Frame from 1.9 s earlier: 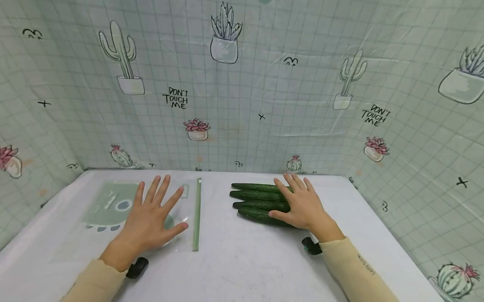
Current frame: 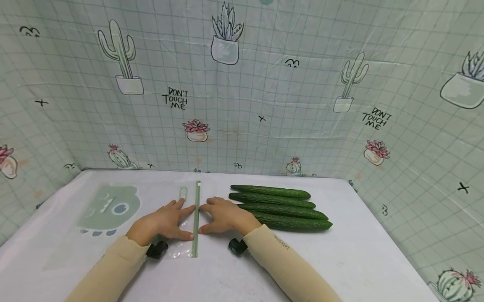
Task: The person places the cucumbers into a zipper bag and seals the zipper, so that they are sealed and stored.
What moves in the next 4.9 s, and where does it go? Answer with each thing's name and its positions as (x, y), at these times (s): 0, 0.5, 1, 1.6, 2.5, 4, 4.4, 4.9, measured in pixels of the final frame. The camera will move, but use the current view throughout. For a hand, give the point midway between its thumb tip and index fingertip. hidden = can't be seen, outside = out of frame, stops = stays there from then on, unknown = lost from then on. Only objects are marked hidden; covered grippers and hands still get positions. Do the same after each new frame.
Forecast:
left hand: (198, 220) (197, 222) (191, 223) (188, 224) (187, 212) (195, 214) (186, 209) (187, 212)

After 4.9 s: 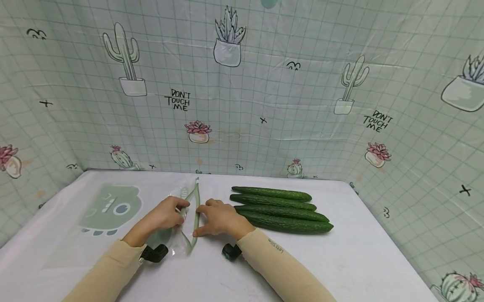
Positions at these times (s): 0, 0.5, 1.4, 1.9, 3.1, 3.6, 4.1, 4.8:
long green cucumber: (287, 225) (287, 225) (287, 225) (287, 225) (286, 223) (286, 225) (264, 228) (240, 222)
right hand: (198, 220) (198, 220) (199, 219) (210, 213) (276, 222) (276, 225) (257, 227) (231, 221)

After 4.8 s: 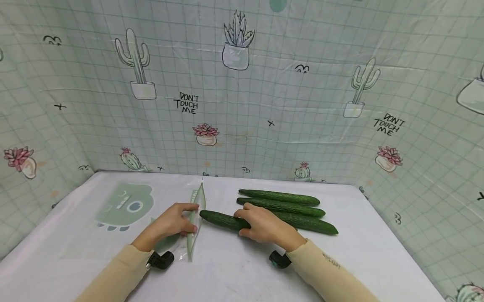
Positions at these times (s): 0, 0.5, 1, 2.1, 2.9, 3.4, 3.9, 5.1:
long green cucumber: (247, 226) (252, 228) (244, 230) (220, 239) (219, 239) (207, 239) (192, 238) (175, 232)
left hand: (202, 216) (200, 209) (203, 210) (200, 208) (200, 209) (201, 209) (200, 207) (199, 204)
right hand: (238, 224) (241, 227) (231, 230) (222, 238) (242, 237) (229, 236) (215, 236) (213, 232)

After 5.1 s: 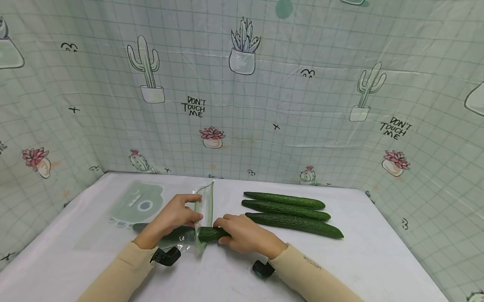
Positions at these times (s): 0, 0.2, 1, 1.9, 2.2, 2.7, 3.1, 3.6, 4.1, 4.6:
long green cucumber: (181, 232) (174, 233) (171, 232) (169, 233) (161, 235) (158, 234) (156, 233) (156, 232) (151, 232) (147, 231)
right hand: (219, 233) (213, 234) (210, 233) (214, 232) (207, 233) (211, 233) (207, 234) (207, 231) (203, 227) (202, 225)

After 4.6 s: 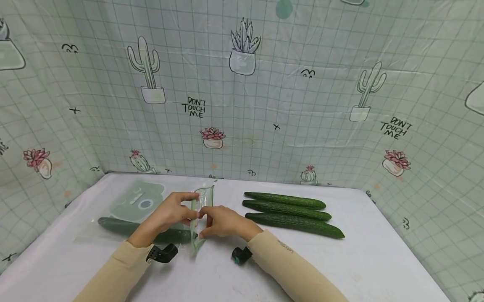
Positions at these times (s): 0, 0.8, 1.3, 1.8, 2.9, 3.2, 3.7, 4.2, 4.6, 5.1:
long green cucumber: (296, 222) (296, 222) (296, 222) (294, 222) (260, 225) (244, 227) (219, 226) (206, 226) stops
right hand: (203, 226) (248, 223) (280, 220) (300, 223) (270, 227) (254, 228) (229, 226) (216, 226) (227, 229) (241, 229)

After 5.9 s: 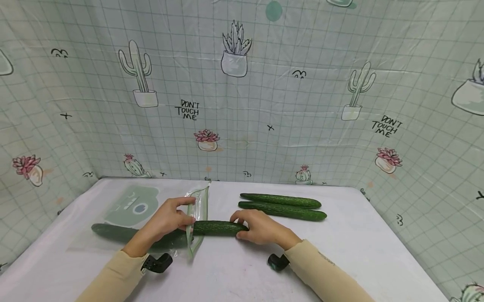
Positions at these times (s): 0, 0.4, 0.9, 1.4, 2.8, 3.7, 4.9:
long green cucumber: (200, 227) (179, 226) (164, 225) (164, 226) (151, 223) (143, 223) (143, 222)
right hand: (235, 227) (215, 226) (203, 227) (213, 230) (203, 225) (198, 223) (257, 215)

